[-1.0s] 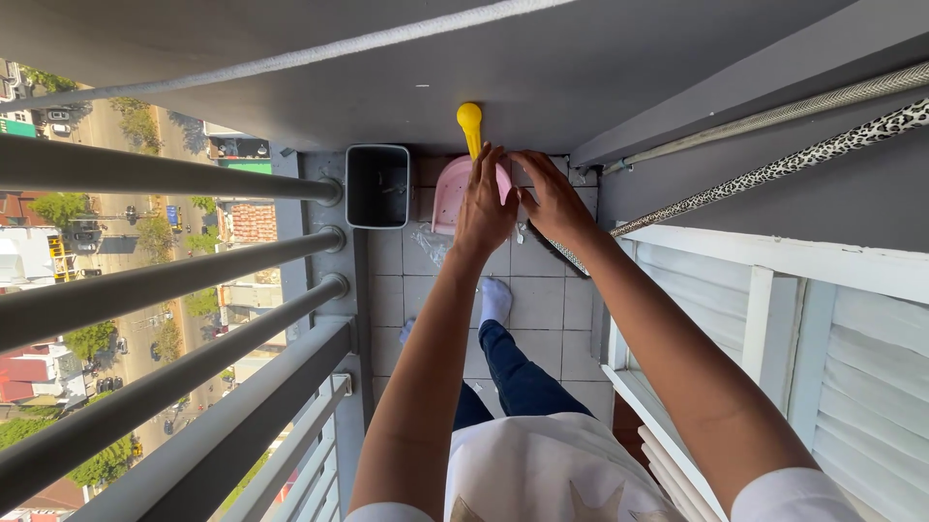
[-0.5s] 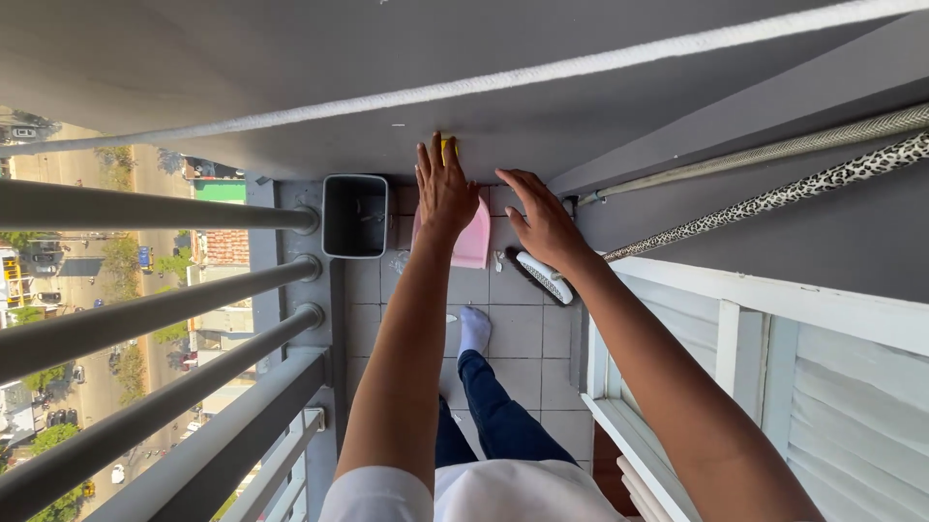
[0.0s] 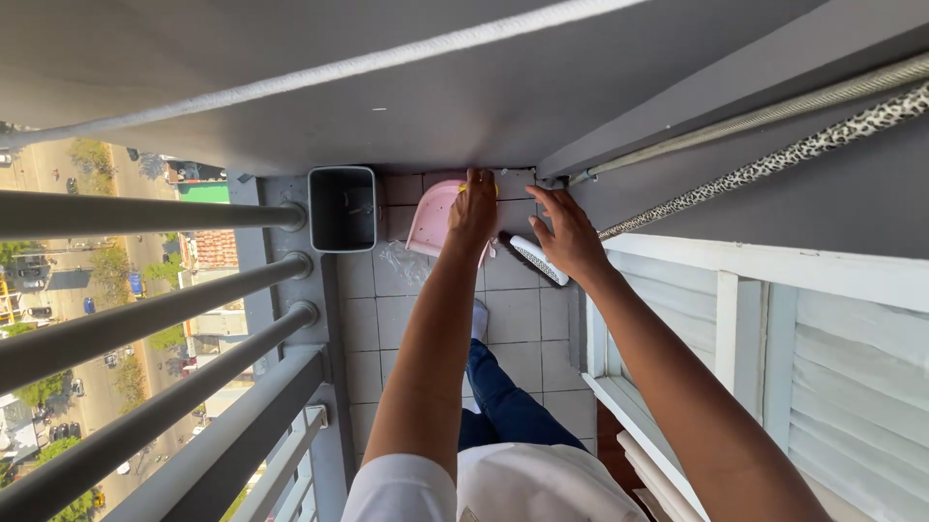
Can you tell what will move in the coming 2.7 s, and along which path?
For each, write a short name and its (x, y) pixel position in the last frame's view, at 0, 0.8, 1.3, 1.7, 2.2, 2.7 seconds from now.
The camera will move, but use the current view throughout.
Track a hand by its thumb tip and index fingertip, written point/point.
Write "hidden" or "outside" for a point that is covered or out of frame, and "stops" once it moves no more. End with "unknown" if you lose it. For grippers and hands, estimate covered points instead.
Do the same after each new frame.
pink dustpan with yellow handle: (446, 220) (471, 284) (458, 467) outside outside outside
broom with leopard-print handle: (697, 200) (598, 277) (454, 520) outside outside outside
left hand: (485, 196)/(484, 179) (529, 256)/(521, 241) (465, 414)/(425, 394) outside outside outside
right hand: (531, 219)/(530, 189) (564, 237)/(567, 231) (461, 374)/(457, 362) outside outside outside

